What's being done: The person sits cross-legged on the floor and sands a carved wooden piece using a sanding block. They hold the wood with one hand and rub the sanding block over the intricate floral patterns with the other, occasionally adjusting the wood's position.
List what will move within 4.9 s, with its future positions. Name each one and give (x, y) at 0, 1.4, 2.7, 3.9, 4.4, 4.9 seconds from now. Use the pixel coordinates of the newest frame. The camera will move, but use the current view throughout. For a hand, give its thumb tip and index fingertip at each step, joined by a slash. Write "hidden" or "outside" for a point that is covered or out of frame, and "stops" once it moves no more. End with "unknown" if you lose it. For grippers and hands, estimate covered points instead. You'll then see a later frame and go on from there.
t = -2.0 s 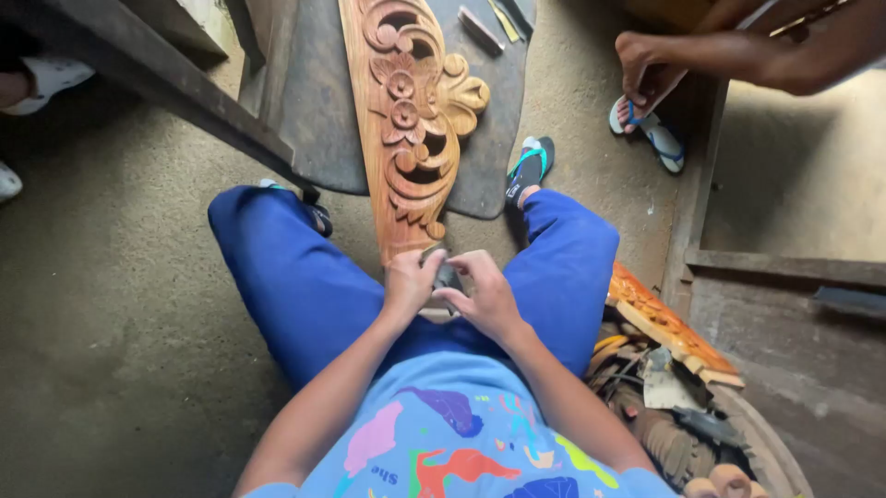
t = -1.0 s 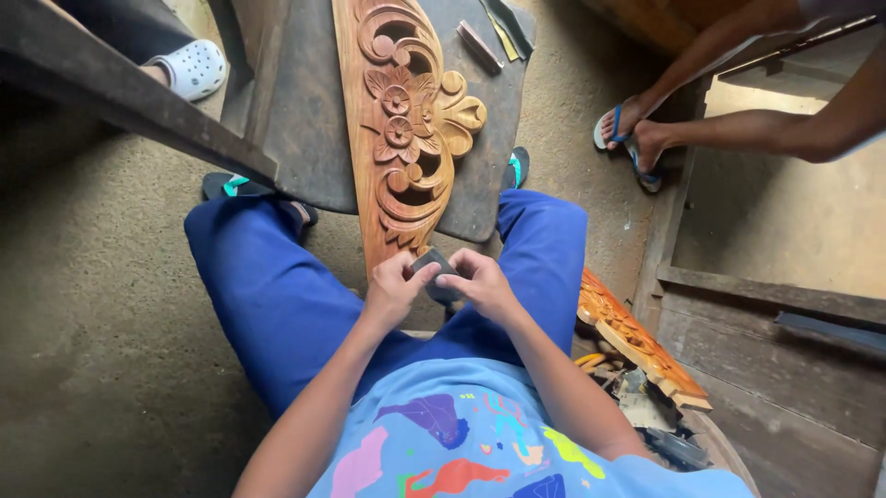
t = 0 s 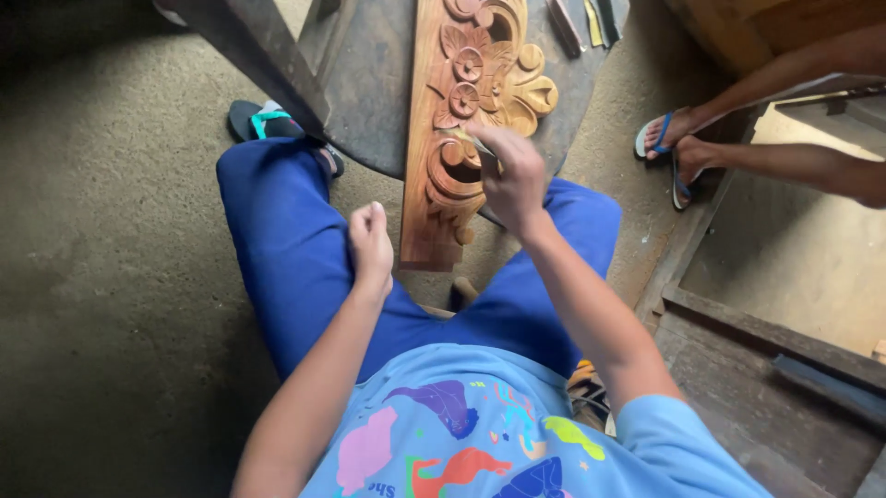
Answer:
folded yellow and gray sandpaper: (482, 149) (423, 204) (455, 258) (463, 259) stops
left hand: (374, 205)/(379, 210) (360, 203)/(408, 224) (387, 197)/(411, 219) (381, 197)/(406, 219) (380, 191)/(415, 216) (372, 188)/(413, 214)
right hand: (481, 147)/(466, 128) (426, 234)/(402, 215) (440, 286)/(434, 261) (455, 279)/(438, 259) (452, 282)/(443, 261) (454, 288)/(444, 266)

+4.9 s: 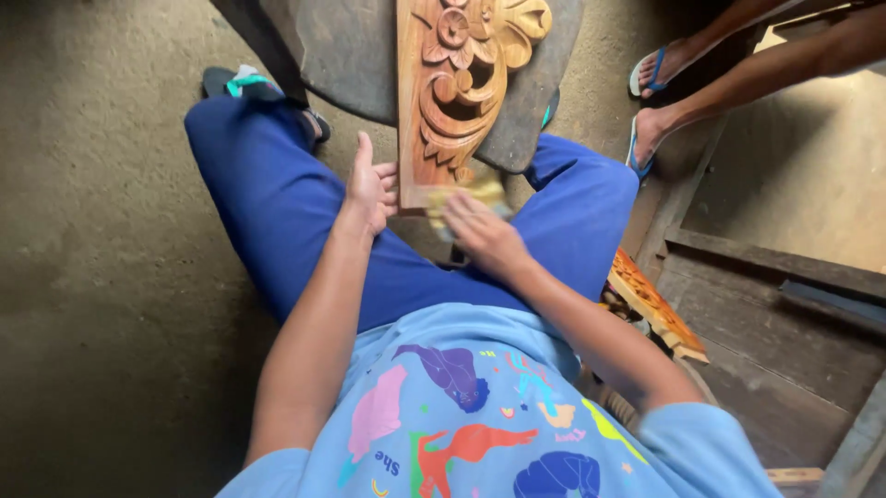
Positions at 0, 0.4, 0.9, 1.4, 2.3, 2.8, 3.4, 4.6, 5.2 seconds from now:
carved floral wooden panel: (464, 19) (468, 17) outside outside outside outside outside outside outside
folded yellow and gray sandpaper: (467, 206) (467, 199) (479, 165) (399, 2) outside outside outside outside outside
left hand: (361, 134)/(406, 164) (362, 133)/(405, 166) (476, 151)/(487, 163) (414, 19)/outside (401, 16)/outside outside outside outside outside
right hand: (455, 233)/(443, 211) (461, 216)/(444, 197) (475, 142)/(481, 142) outside outside outside (505, 6)/outside stops

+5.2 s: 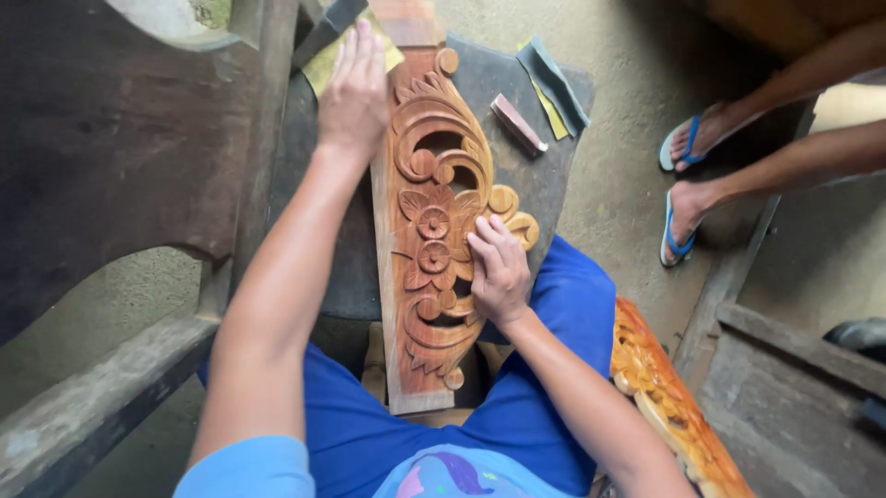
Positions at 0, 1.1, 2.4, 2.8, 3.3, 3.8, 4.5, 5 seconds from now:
folded yellow and gray sandpaper: (346, 48) (343, 49) (369, 295) (387, 414) (524, 438) (516, 429) (508, 459) (535, 401)
left hand: (363, 79)/(378, 32) (380, 57)/(379, 18) (384, 323)/(397, 301) (381, 432)/(387, 411) (456, 438)/(450, 414) (432, 405)/(418, 370) (500, 458)/(505, 436) (453, 352)/(447, 345)
right hand: (478, 248)/(470, 237) (481, 248)/(475, 239) (476, 252)/(472, 243) (479, 310)/(489, 296) (552, 411)/(544, 407) (524, 402)/(524, 402) (520, 452)/(520, 452) (526, 403)/(540, 388)

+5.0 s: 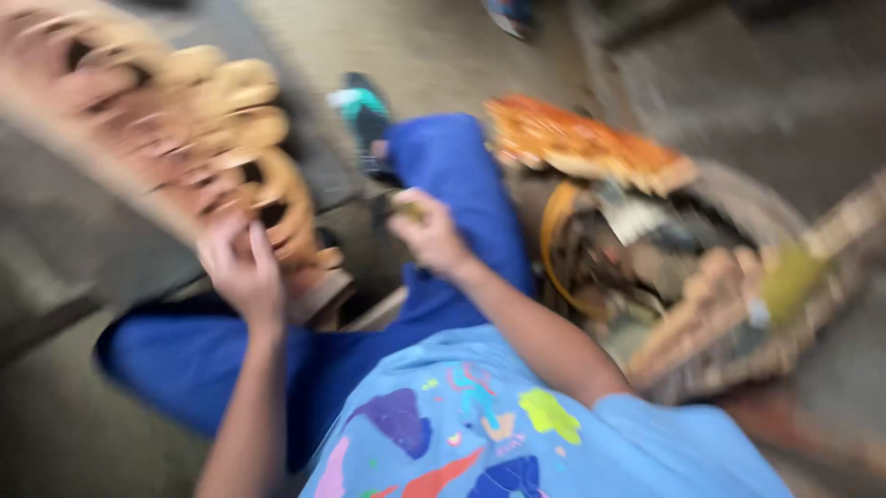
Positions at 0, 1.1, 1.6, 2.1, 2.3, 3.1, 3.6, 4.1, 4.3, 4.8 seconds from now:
carved floral wooden panel: (159, 125) (159, 125) (159, 125) (168, 117) (191, 157) (192, 144) (203, 150) (203, 154) (198, 146) (199, 140)
folded yellow and gray sandpaper: (397, 214) (302, 106) (322, 190) (268, 62) (305, 102) (266, 73) (271, 77) (262, 76) (305, 121) (296, 109)
left hand: (255, 224)/(243, 221) (178, 144)/(149, 129) (307, 193)/(322, 211) (122, 123)/(57, 116) (124, 144)/(60, 147) (75, 63)/outside (86, 64)/(8, 82) (84, 67)/(11, 87) (79, 61)/outside (76, 56)/outside
right hand: (390, 222)/(392, 200) (284, 86)/(302, 80) (298, 192)/(305, 176) (242, 45)/(248, 40) (284, 87)/(284, 79) (242, 75)/(264, 74) (246, 75)/(269, 80) (237, 66)/(262, 76) (292, 104)/(305, 110) (283, 92)/(293, 95)

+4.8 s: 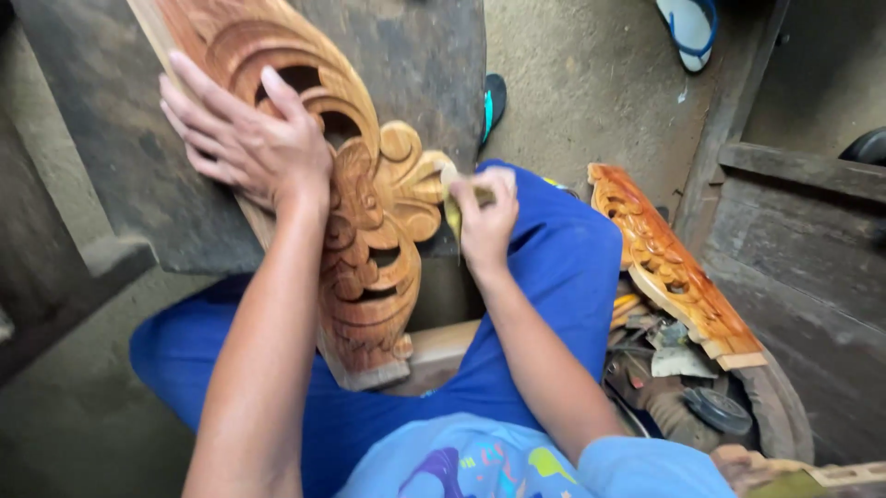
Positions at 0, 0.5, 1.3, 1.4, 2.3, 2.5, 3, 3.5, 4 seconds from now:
folded yellow and gray sandpaper: (462, 208) (457, 242) (463, 191) (456, 162) (453, 199) (452, 191) (457, 187) (445, 184) (456, 243)
left hand: (265, 69)/(172, 62) (263, 69)/(171, 66) (261, 76)/(166, 67) (267, 72)/(171, 60) (258, 72)/(159, 67) (258, 72)/(160, 67) (260, 63)/(161, 57) (267, 89)/(196, 92) (266, 88)/(203, 93)
right hand: (457, 182)/(467, 192) (449, 216)/(459, 231) (450, 154)/(468, 174) (436, 137)/(455, 147) (447, 159)/(465, 180) (443, 154)/(464, 175) (446, 162)/(462, 171) (430, 160)/(451, 175) (438, 226)/(456, 229)

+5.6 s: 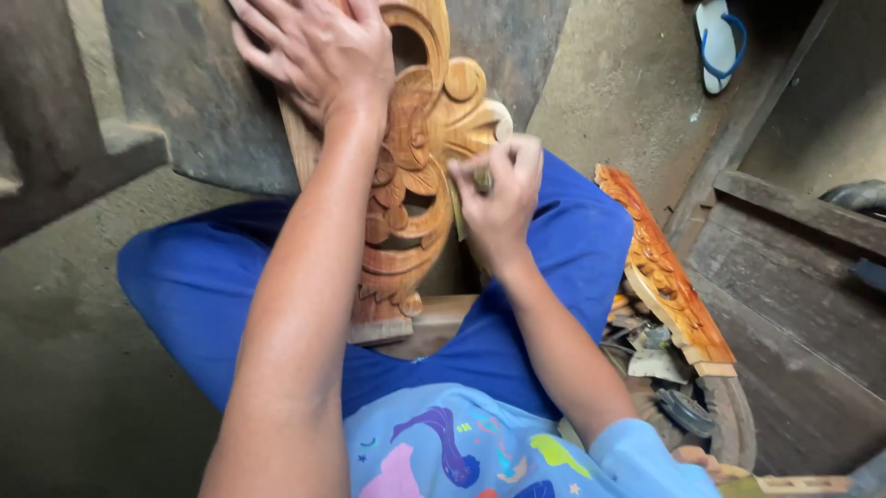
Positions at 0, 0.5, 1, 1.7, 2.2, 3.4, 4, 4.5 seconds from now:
folded yellow and gray sandpaper: (468, 190) (458, 206) (464, 213) (469, 203) (502, 219) (490, 202) (500, 176) (494, 181)
left hand: outside (342, 4)/(301, 4) outside outside outside outside outside outside
right hand: (452, 168)/(473, 180) (456, 188)/(457, 184) (453, 201)/(454, 199) (463, 167)/(481, 177) (494, 188)/(508, 194) (477, 186)/(492, 195) (502, 165)/(501, 165) (500, 169)/(491, 162)

